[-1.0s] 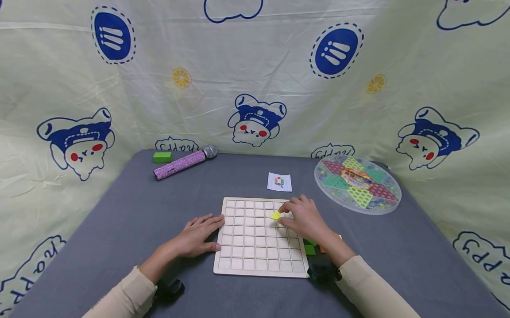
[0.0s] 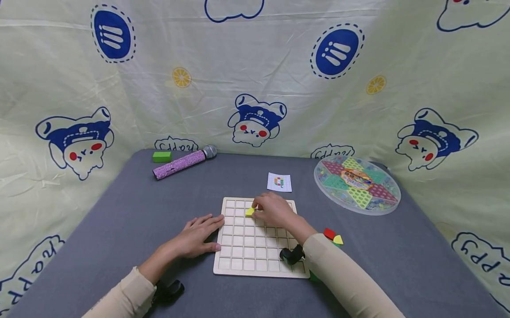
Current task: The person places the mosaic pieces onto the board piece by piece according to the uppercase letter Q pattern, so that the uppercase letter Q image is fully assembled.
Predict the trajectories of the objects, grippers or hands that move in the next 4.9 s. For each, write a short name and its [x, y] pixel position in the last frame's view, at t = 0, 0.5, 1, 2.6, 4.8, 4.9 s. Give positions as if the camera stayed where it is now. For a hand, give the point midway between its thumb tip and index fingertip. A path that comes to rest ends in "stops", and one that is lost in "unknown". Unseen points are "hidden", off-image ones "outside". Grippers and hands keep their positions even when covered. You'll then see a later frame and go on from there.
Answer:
red square tile: [330, 233] [330, 233] [330, 233] [330, 233] [316, 227] [310, 225]
right hand: [262, 211] [261, 212] [261, 212] [333, 228] [325, 227] [319, 226]

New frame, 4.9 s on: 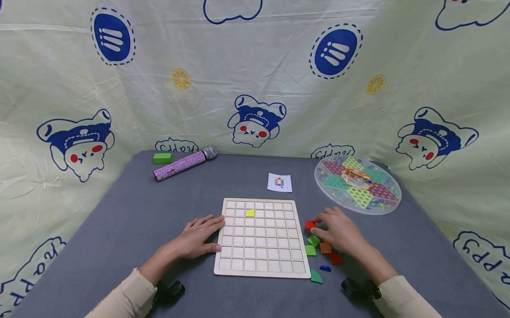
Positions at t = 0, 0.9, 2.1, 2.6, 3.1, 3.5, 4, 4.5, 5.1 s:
red square tile: [310, 225] [266, 213] [260, 213] stops
right hand: [319, 225] [277, 213] [270, 213] [276, 211] [305, 216] [328, 225] [345, 233] [348, 236] [343, 237]

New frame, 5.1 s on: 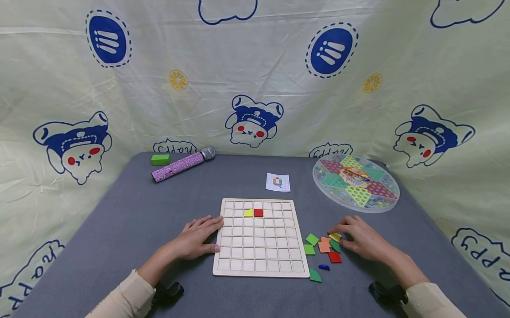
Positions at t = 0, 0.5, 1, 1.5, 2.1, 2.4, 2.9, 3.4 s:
yellow quarter-circle tile: [335, 237] [332, 235] [317, 227] [292, 219] [272, 215] [268, 213] stops
right hand: [341, 235] [338, 234] [323, 228] [299, 220] [280, 216] [277, 212] stops

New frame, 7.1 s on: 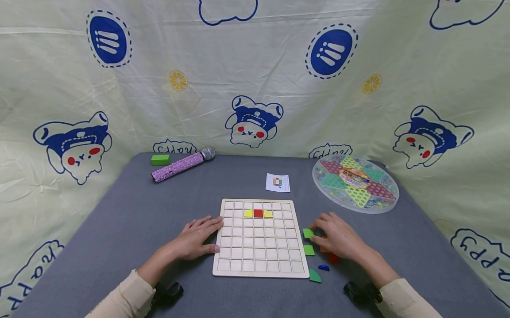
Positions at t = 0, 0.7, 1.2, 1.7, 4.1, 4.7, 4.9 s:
light green square tile: [308, 233] [278, 224] [270, 221] stops
right hand: [317, 233] [289, 224] [281, 220] [279, 221] [319, 250] stops

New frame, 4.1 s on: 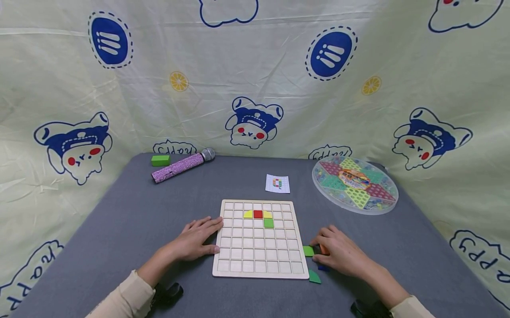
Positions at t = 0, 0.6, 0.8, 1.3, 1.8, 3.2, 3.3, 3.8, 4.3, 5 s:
light green square tile: [308, 251] [308, 251] [309, 250] [303, 243] [282, 236] [269, 233] stops
right hand: [319, 250] [320, 250] [320, 250] [314, 243] [294, 235] [291, 227] [296, 226] [322, 236] [330, 247] [334, 248]

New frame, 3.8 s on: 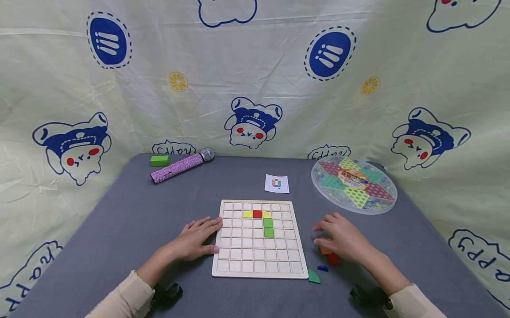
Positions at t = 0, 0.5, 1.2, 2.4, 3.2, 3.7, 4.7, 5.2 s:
orange square tile: [325, 251] [325, 251] [326, 249] [297, 235] [257, 224] [248, 222] stops
right hand: [322, 236] [329, 247] [333, 247] [305, 235] [267, 223] [258, 220] [256, 223] [270, 219]

